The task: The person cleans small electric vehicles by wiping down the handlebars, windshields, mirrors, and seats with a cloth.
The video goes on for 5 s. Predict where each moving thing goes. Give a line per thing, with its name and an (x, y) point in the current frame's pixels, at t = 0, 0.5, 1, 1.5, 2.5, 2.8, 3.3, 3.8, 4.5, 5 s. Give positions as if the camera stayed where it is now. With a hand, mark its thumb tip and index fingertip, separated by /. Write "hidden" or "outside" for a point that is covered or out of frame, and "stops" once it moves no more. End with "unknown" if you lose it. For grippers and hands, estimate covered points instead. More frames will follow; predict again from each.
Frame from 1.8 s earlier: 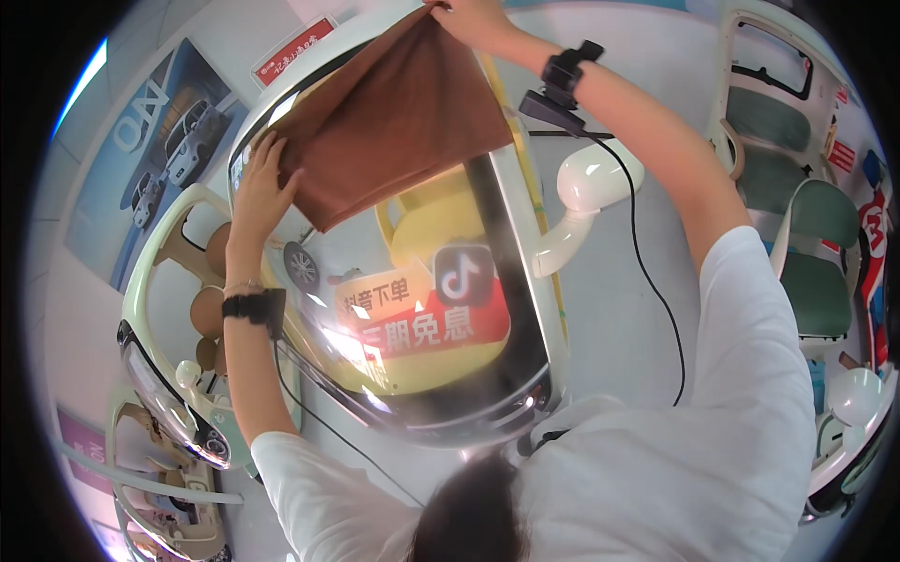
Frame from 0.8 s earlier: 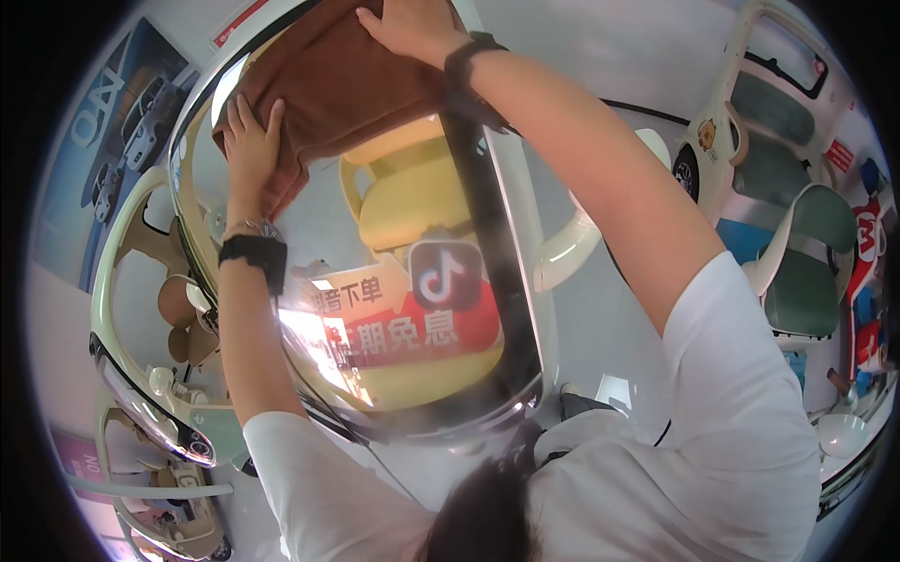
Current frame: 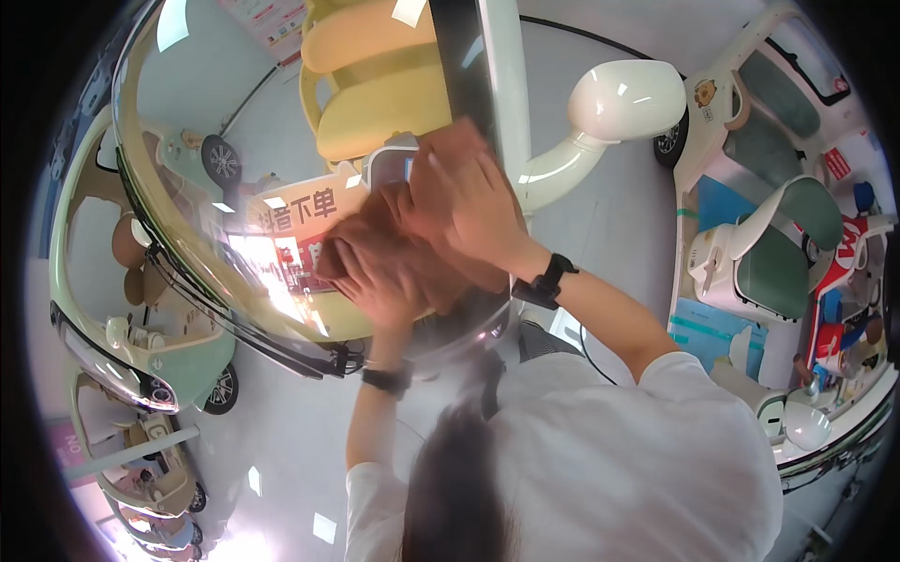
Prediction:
brown cleaning cloth: (419, 236) (449, 275) (465, 343) (345, 290) (450, 380) (433, 408) (390, 480) (345, 519) (255, 481) (199, 435)
left hand: (400, 258)/(352, 239) (454, 314)/(422, 299) (452, 366)/(439, 344) (360, 349)/(318, 347) (443, 434)/(445, 432) (424, 459)/(424, 452) (379, 523)/(375, 515) (345, 558)/(343, 553) (254, 515)/(257, 511) (185, 459)/(186, 454)
right hand: (437, 214)/(431, 156) (454, 268)/(429, 231) (502, 281)/(460, 256) (277, 228)/(222, 207) (420, 369)/(396, 371) (418, 380)/(391, 382) (398, 434)/(388, 426) (329, 472)/(330, 468) (254, 444)/(257, 443) (213, 404)/(217, 407)

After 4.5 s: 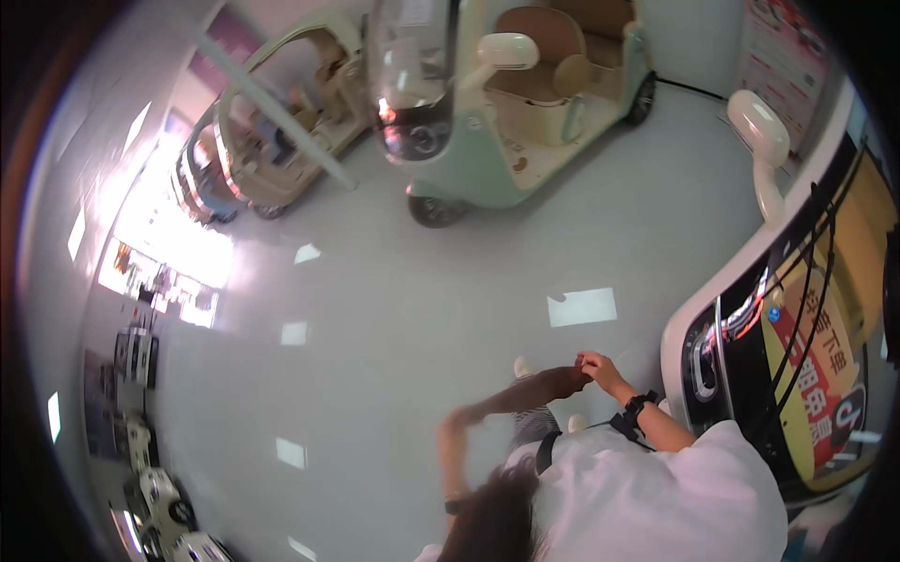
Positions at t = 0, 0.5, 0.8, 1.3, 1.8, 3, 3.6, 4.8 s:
brown cleaning cloth: (527, 392) (534, 263) (574, 227) (597, 147) (626, 115) (599, 51) outside outside
left hand: (464, 415)/(466, 410) (469, 245)/(477, 243) (517, 190)/(522, 194) (553, 128)/(552, 129) (590, 76)/(591, 77) (565, 70)/(559, 69) outside outside
right hand: (582, 365)/(583, 368) (601, 276)/(593, 282) (631, 254)/(625, 258) (648, 163)/(646, 157) (675, 154)/(675, 156) (621, 32)/(618, 33) outside outside

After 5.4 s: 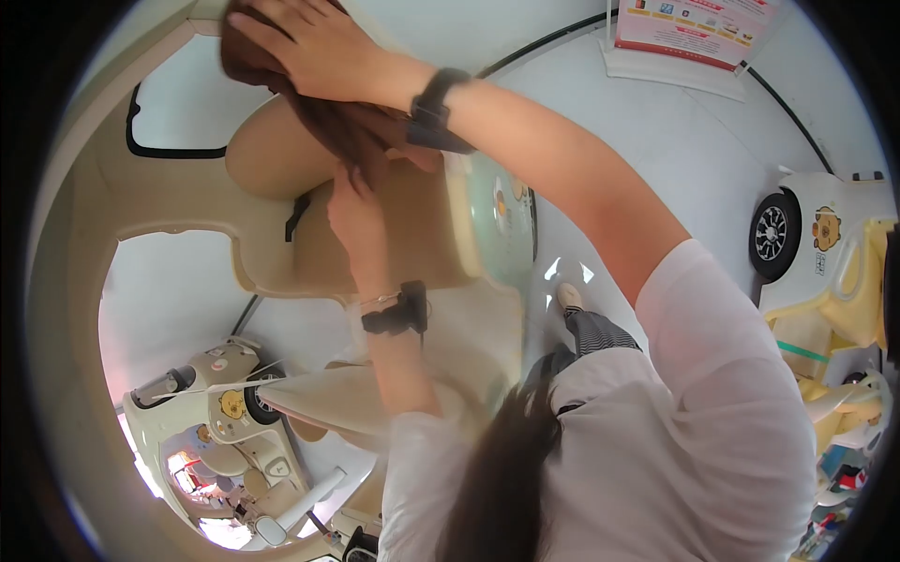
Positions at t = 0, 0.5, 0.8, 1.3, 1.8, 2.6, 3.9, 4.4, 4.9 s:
brown cleaning cloth: (330, 119) (445, 233) (463, 309) (508, 472) (513, 475) (365, 464) (519, 520) outside outside
left hand: (358, 168)/(350, 162) (449, 286)/(447, 279) (473, 355)/(473, 349) (502, 499)/(498, 492) (504, 512)/(500, 505) (429, 484)/(420, 483) (543, 546)/(535, 542) outside outside
right hand: (268, 63)/(235, 28) (431, 182)/(431, 133) (448, 260)/(433, 236) (507, 443)/(501, 445) (509, 442)/(503, 439) (331, 476)/(321, 482) (476, 498)/(462, 501) (520, 556)/(518, 558) outside

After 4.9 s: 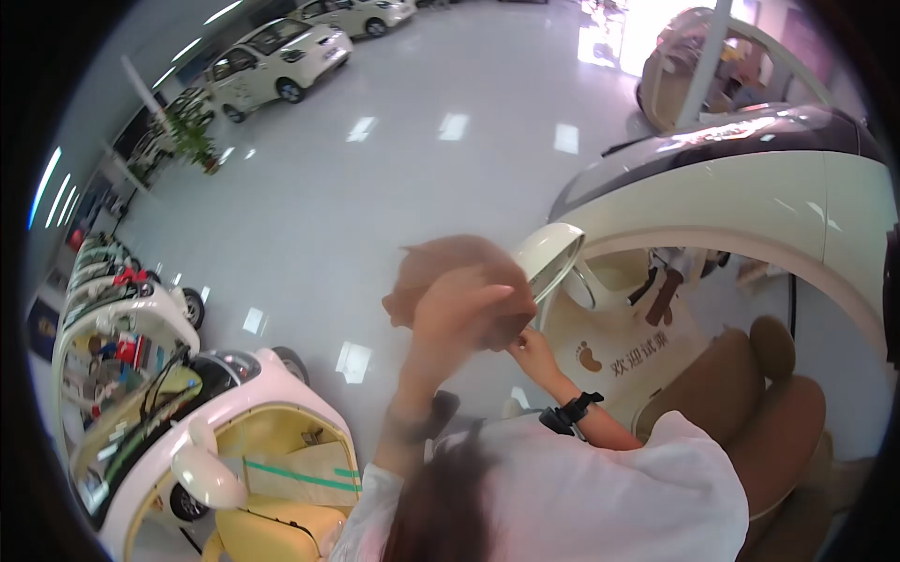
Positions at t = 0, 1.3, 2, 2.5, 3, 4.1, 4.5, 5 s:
brown cleaning cloth: (461, 274) (404, 212) (428, 122) (573, 95) (565, 123) (600, 100) (592, 60) (593, 45)
left hand: (482, 307)/(499, 291) (353, 175)/(361, 170) (384, 117)/(389, 117) (525, 117)/(532, 120) (533, 108)/(539, 112) (593, 75)/(595, 78) (569, 47)/(571, 48) (571, 31)/(573, 32)
right hand: (501, 343)/(500, 334) (422, 246)/(427, 245) (489, 110)/(492, 109) (591, 87)/(608, 79) (585, 144)/(598, 133) (608, 125)/(622, 126) (610, 73)/(613, 75) (616, 57)/(616, 59)

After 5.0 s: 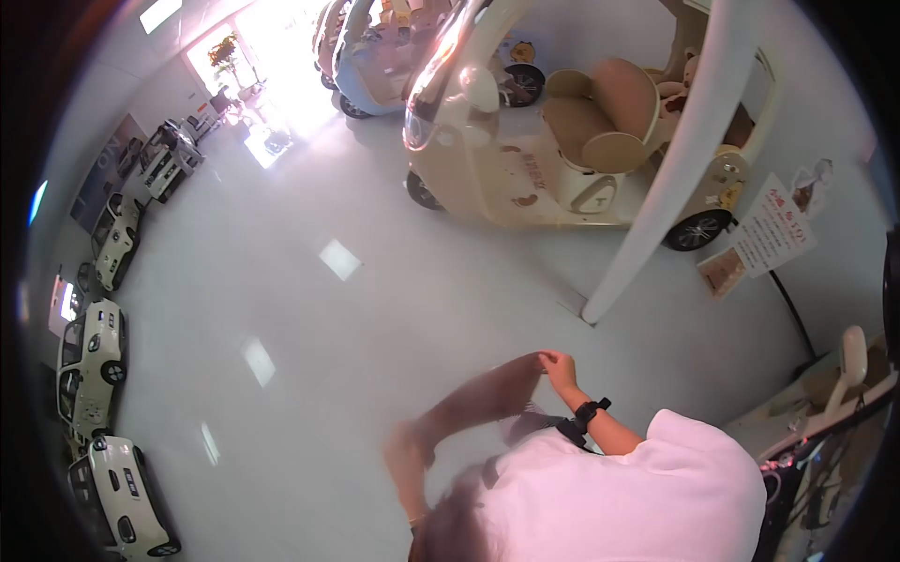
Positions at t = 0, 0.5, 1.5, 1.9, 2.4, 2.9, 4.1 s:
brown cleaning cloth: (485, 396) (447, 218) (380, 112) (378, 90) (405, 61) (421, 9) outside
left hand: (409, 430)/(411, 424) (387, 253)/(391, 250) (344, 127)/(347, 129) (342, 109)/(343, 110) (382, 59)/(385, 61) (418, 9)/outside outside
right hand: (542, 352)/(539, 350) (508, 197)/(503, 199) (414, 103)/(414, 102) (408, 73)/(408, 67) (419, 58)/(429, 52) (425, 3)/outside outside

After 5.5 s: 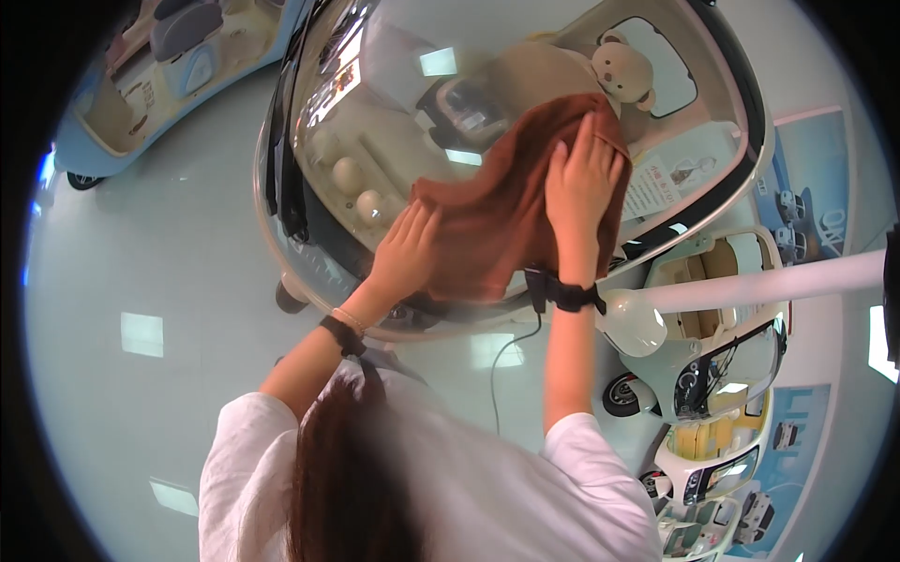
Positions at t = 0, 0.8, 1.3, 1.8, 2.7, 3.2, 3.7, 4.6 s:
brown cleaning cloth: (513, 204) (323, 280) (345, 339) (640, 363) (657, 360) (647, 333) (649, 317) (618, 346)
left hand: (433, 243)/(437, 206) (291, 325)/(287, 317) (275, 322)/(270, 321) (562, 334)/(565, 324) (675, 339)/(670, 315) (655, 298)/(642, 298) (653, 296)/(648, 281) (619, 351)/(619, 342)
right hand: (559, 146)/(590, 116) (320, 251)/(315, 216) (393, 378)/(398, 350) (662, 382)/(688, 376) (666, 346)/(676, 341) (656, 333)/(664, 322) (660, 327)/(665, 313) (616, 347)/(612, 342)

